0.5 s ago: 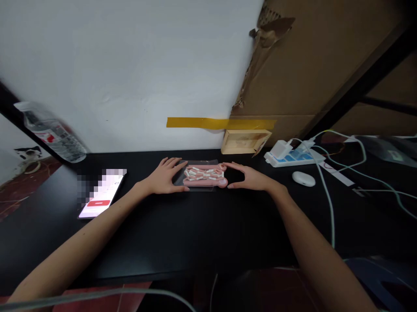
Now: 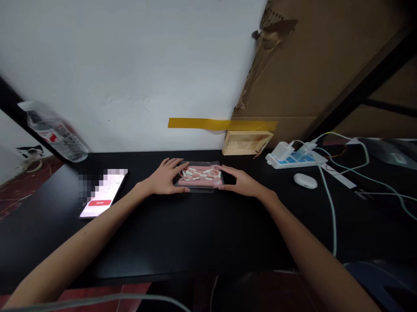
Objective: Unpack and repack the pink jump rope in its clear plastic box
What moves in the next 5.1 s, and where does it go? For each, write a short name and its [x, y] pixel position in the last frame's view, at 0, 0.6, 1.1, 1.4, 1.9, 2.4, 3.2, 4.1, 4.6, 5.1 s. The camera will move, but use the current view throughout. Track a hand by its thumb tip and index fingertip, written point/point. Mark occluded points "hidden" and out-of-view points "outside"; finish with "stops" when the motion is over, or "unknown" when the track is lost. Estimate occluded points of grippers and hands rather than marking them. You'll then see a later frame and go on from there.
right hand: [218, 188]/[213, 164] [219, 186]/[214, 166] [212, 189]/[208, 167] [212, 187]/[207, 168] [218, 175]/[216, 161] [223, 180]/[213, 168] [226, 167]/[220, 159] [216, 174]/[212, 171] [207, 190]/[207, 167] [206, 189]/[206, 171]

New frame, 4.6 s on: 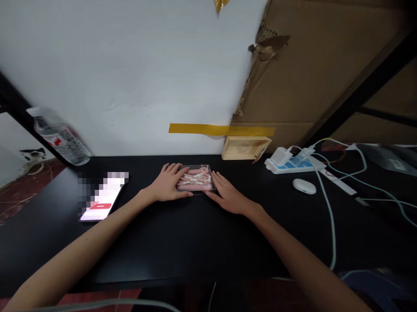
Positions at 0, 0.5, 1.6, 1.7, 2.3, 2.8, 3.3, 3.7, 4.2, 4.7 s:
left hand: [193, 196]/[192, 169] [192, 195]/[191, 169] [190, 186]/[187, 168] [192, 186]/[188, 173] [181, 184]/[184, 170] [184, 184]/[186, 171] [187, 186]/[186, 172] [187, 185]/[186, 172] [183, 181]/[185, 172] [184, 184]/[185, 172]
right hand: [206, 195]/[207, 172] [205, 193]/[205, 175] [215, 179]/[217, 170] [210, 185]/[210, 167] [215, 182]/[211, 170] [218, 185]/[212, 173] [218, 185]/[211, 174] [218, 186]/[211, 174] [217, 186]/[213, 173] [217, 187]/[215, 174]

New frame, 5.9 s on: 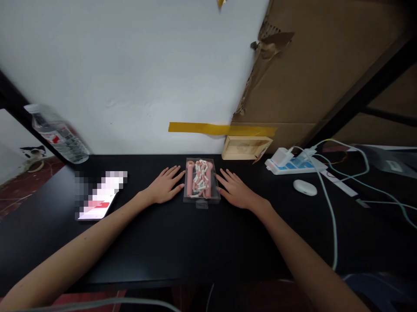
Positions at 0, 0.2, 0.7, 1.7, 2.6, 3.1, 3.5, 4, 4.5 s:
pink beaded jump rope: [199, 179] [199, 179] [199, 179] [192, 183] [193, 182] [193, 182] [193, 183] [207, 182] [208, 181]
clear plastic box: [201, 180] [201, 180] [201, 180] [190, 184] [190, 182] [189, 183] [189, 183] [193, 182] [192, 181]
left hand: [184, 185]/[186, 172] [183, 185]/[185, 172] [182, 181]/[184, 170] [179, 170]/[184, 163] [192, 197]/[192, 171] [193, 197]/[192, 171] [192, 197]/[191, 171] [190, 196]/[190, 170] [189, 196]/[189, 169]
right hand: [217, 188]/[213, 174] [216, 188]/[215, 174] [216, 186]/[213, 171] [213, 193]/[207, 177] [211, 202]/[210, 173] [213, 184]/[207, 178] [209, 184]/[206, 182] [227, 179]/[225, 174] [218, 194]/[212, 171]

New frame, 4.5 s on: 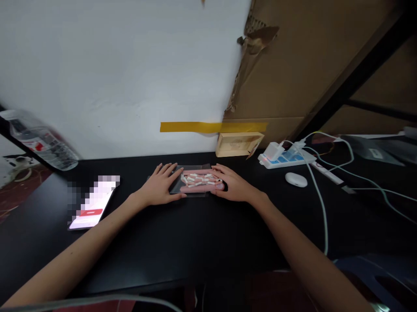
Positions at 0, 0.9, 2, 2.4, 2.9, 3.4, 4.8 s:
pink beaded jump rope: [203, 180] [217, 175] [201, 186] [195, 187] [192, 180] [186, 174] [188, 186]
clear plastic box: [186, 181] [182, 175] [183, 162] stops
left hand: [185, 196]/[184, 169] [182, 187]/[181, 168] [192, 196]/[196, 176] [191, 197]/[193, 179] [182, 187]/[187, 179] [193, 180]/[193, 178] [186, 180]/[205, 182]
right hand: [213, 192]/[207, 170] [216, 186]/[211, 166] [207, 201]/[200, 173] [203, 195]/[193, 179] [201, 184]/[197, 165] [209, 155]/[197, 151] [192, 152]/[173, 159]

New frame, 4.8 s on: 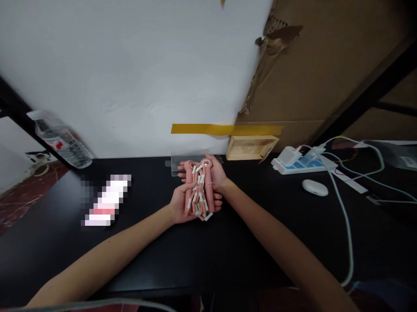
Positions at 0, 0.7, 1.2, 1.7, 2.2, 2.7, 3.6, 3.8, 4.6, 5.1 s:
left hand: [197, 182]/[216, 186] [201, 187]/[213, 194] [199, 183]/[217, 194] [198, 183]/[217, 193] [198, 183]/[220, 191] [199, 183]/[220, 192] [203, 196]/[194, 179] [209, 204]/[202, 181] [194, 193]/[198, 180] [182, 181]/[184, 168]

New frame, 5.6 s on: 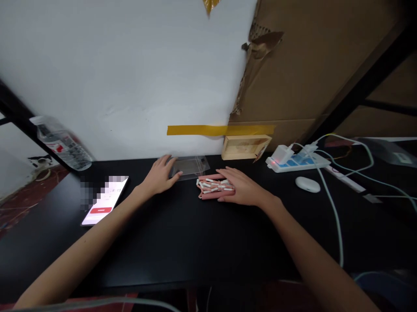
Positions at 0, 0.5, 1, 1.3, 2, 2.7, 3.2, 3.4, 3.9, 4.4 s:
pink beaded jump rope: [216, 186] [218, 183] [219, 181] [218, 180] [211, 180] [211, 178] [206, 179] [206, 179] [205, 179] [202, 179]
clear plastic box: [186, 168] [181, 171] [187, 182] [187, 182] [190, 179] [191, 179] stops
left hand: [180, 173]/[178, 159] [176, 178]/[176, 162] [177, 188]/[181, 168] [179, 189]/[183, 169] [188, 187]/[185, 168] stops
right hand: [219, 199]/[215, 171] [219, 196]/[216, 171] [220, 193]/[219, 170] [220, 192]/[220, 169] [217, 182]/[215, 170] [222, 185]/[220, 166] [227, 190]/[224, 166] [230, 191]/[226, 167] [225, 192]/[221, 166] [221, 187]/[218, 168]

